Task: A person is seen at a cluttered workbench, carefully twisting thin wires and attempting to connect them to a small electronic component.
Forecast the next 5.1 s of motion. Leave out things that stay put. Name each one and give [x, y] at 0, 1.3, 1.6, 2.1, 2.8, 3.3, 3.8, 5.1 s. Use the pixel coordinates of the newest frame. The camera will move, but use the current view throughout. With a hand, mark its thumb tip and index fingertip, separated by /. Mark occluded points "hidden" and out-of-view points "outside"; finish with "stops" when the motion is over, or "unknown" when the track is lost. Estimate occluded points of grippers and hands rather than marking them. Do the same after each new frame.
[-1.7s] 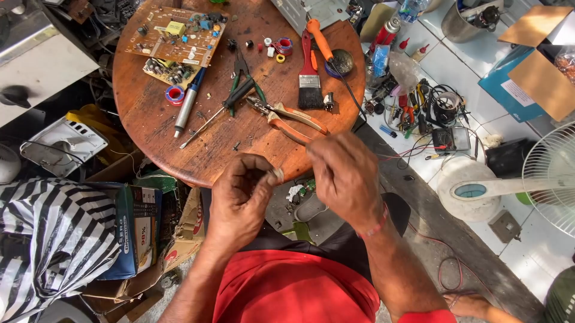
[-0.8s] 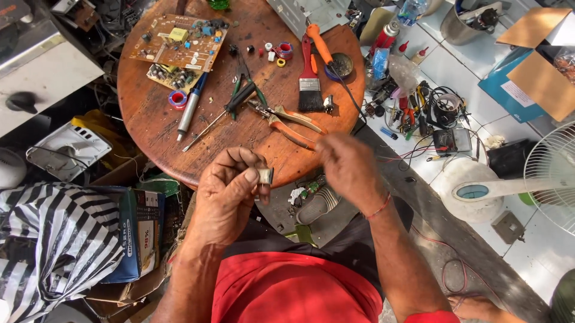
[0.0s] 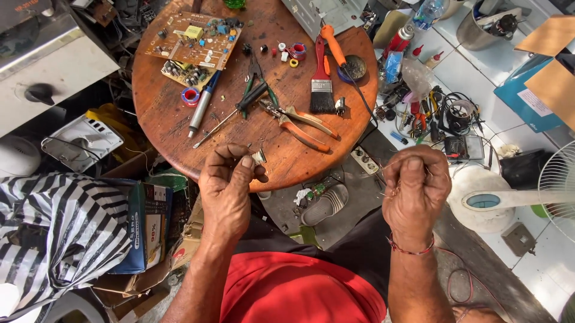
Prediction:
small white coil bobbin: [259, 158] [250, 140] stops
bundle of thin copper wire: [388, 187] hidden [325, 196] [288, 221] [312, 192] [312, 199] hidden hidden
left hand: [247, 159]/[246, 154] [332, 175]/[352, 164] [322, 182]/[315, 204] [321, 194]/[334, 192] [263, 183]/[272, 172] [326, 203]/[328, 200] [277, 148]/[287, 161] [296, 174]/[312, 188]
right hand: [414, 159]/[403, 160] [330, 171]/[323, 141] [340, 199]/[328, 145] [313, 211]/[305, 183] [336, 172]/[332, 165] [330, 190]/[320, 176] [285, 193]/[278, 188] [301, 177]/[298, 172]

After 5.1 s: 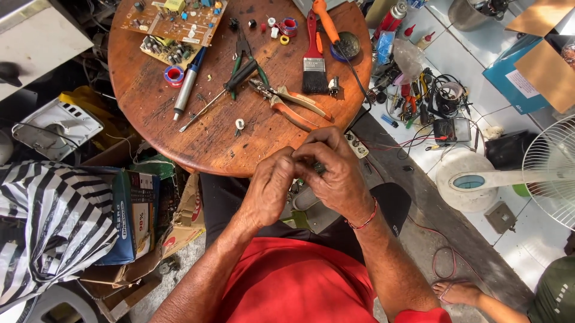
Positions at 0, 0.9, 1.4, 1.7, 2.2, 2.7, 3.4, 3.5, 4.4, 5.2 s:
left hand: [291, 157]/[307, 172] [297, 176]/[282, 181] [275, 138]/[278, 168] [295, 150]/[285, 174] [284, 141]/[282, 160] [216, 112]/[242, 116] [312, 168]/[324, 143] [310, 174]/[327, 148] [258, 135]/[272, 103] [222, 144]/[276, 108]
right hand: [296, 160]/[293, 155] [302, 169]/[289, 158] [284, 213]/[284, 198] [294, 182]/[311, 157] [293, 182]/[293, 173] [296, 197]/[290, 174] [336, 167]/[349, 112] [336, 172]/[346, 112] [293, 233]/[261, 129] [304, 148]/[316, 117]

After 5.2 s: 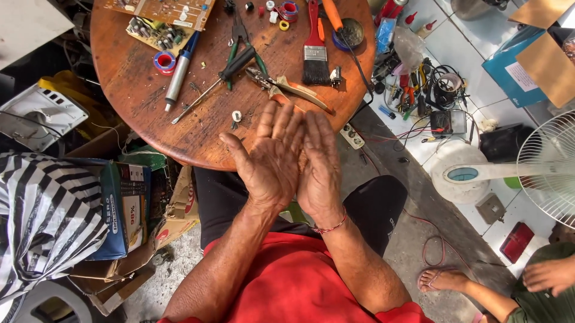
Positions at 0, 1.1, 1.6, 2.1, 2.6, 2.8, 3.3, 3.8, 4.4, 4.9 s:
small white coil bobbin: [236, 116] [227, 121] [246, 130] [269, 143] [271, 154] [273, 154] [267, 149] [272, 153] [277, 151] [279, 158]
left hand: [219, 141]/[275, 101] [229, 126]/[222, 114] [249, 141]/[242, 121] [262, 149]/[259, 134] [274, 164]/[263, 146] [275, 163]/[266, 143] [265, 159]/[253, 149] [259, 152]/[269, 142] [265, 157]/[266, 145] [278, 165]/[268, 155]
right hand: [306, 145]/[318, 112] [294, 111]/[287, 100] [253, 143]/[247, 117] [271, 151]/[269, 128] [277, 155]/[276, 145] [282, 152]/[280, 148] [284, 157]/[285, 158] [287, 152]/[285, 144] [292, 151]/[287, 143] [286, 159]/[292, 148]

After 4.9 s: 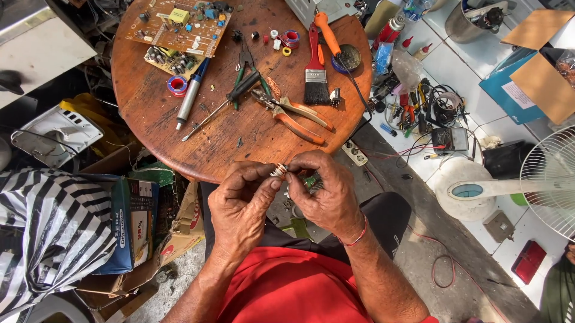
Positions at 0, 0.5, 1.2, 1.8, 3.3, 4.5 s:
small white coil bobbin: [279, 170] [283, 175] [280, 171] [282, 173] [291, 183] [292, 184]
left hand: [279, 178]/[270, 169] [284, 184]/[275, 176] [276, 176]/[274, 167] [281, 180]/[277, 169] [293, 192]/[288, 178] [287, 190]/[285, 170]
right hand: [287, 172]/[292, 162] [293, 174]/[292, 169] [303, 186]/[305, 173] [309, 179]/[312, 178] [319, 181]/[326, 175] [309, 182]/[303, 178]

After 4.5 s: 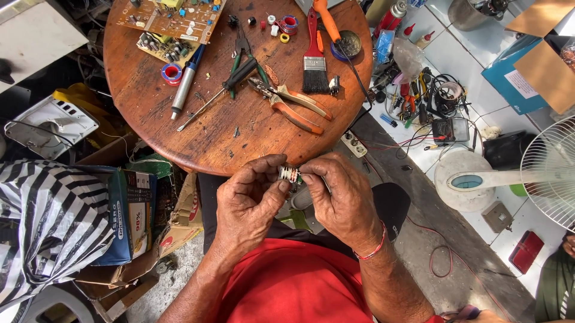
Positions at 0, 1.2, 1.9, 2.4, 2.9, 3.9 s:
small white coil bobbin: [289, 174] [290, 177] [290, 175] [288, 174] [285, 158] [273, 145]
left hand: [285, 181]/[282, 160] [280, 184]/[285, 166] [288, 187]/[283, 173] [288, 186]/[284, 175] [279, 166]/[279, 158] [263, 152]/[269, 136]
right hand: [306, 172]/[300, 168] [307, 175]/[296, 170] [299, 174]/[300, 176] [295, 176]/[294, 179] [290, 161]/[292, 161] [290, 150]/[287, 141]

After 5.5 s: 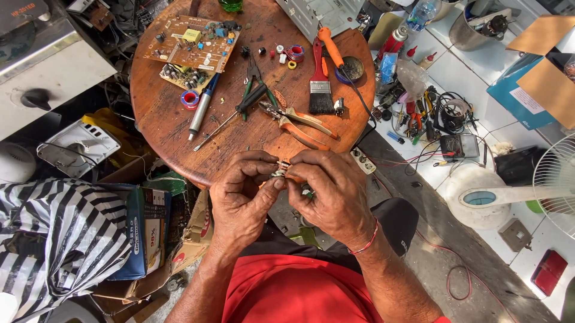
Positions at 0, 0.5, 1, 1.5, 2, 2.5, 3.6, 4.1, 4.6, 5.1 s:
small white coil bobbin: [281, 169] [283, 170] [277, 172] [282, 178] [272, 172] [268, 176] [269, 172] [274, 176] stops
left hand: [279, 178]/[273, 168] [281, 180]/[277, 171] [280, 183]/[269, 168] [284, 188]/[277, 176] [265, 177]/[273, 160] [257, 173]/[269, 165] [271, 173]/[267, 167] [270, 172]/[261, 177] [270, 179]/[266, 183] [266, 179]/[263, 172]
right hand: [286, 178]/[288, 176] [289, 173]/[290, 177] [290, 175]/[286, 173] [290, 177]/[291, 178] [298, 179]/[297, 180] [278, 181]/[273, 171] [278, 181]/[278, 181] [286, 184]/[282, 185] [288, 178]/[286, 183] [288, 185]/[284, 187]

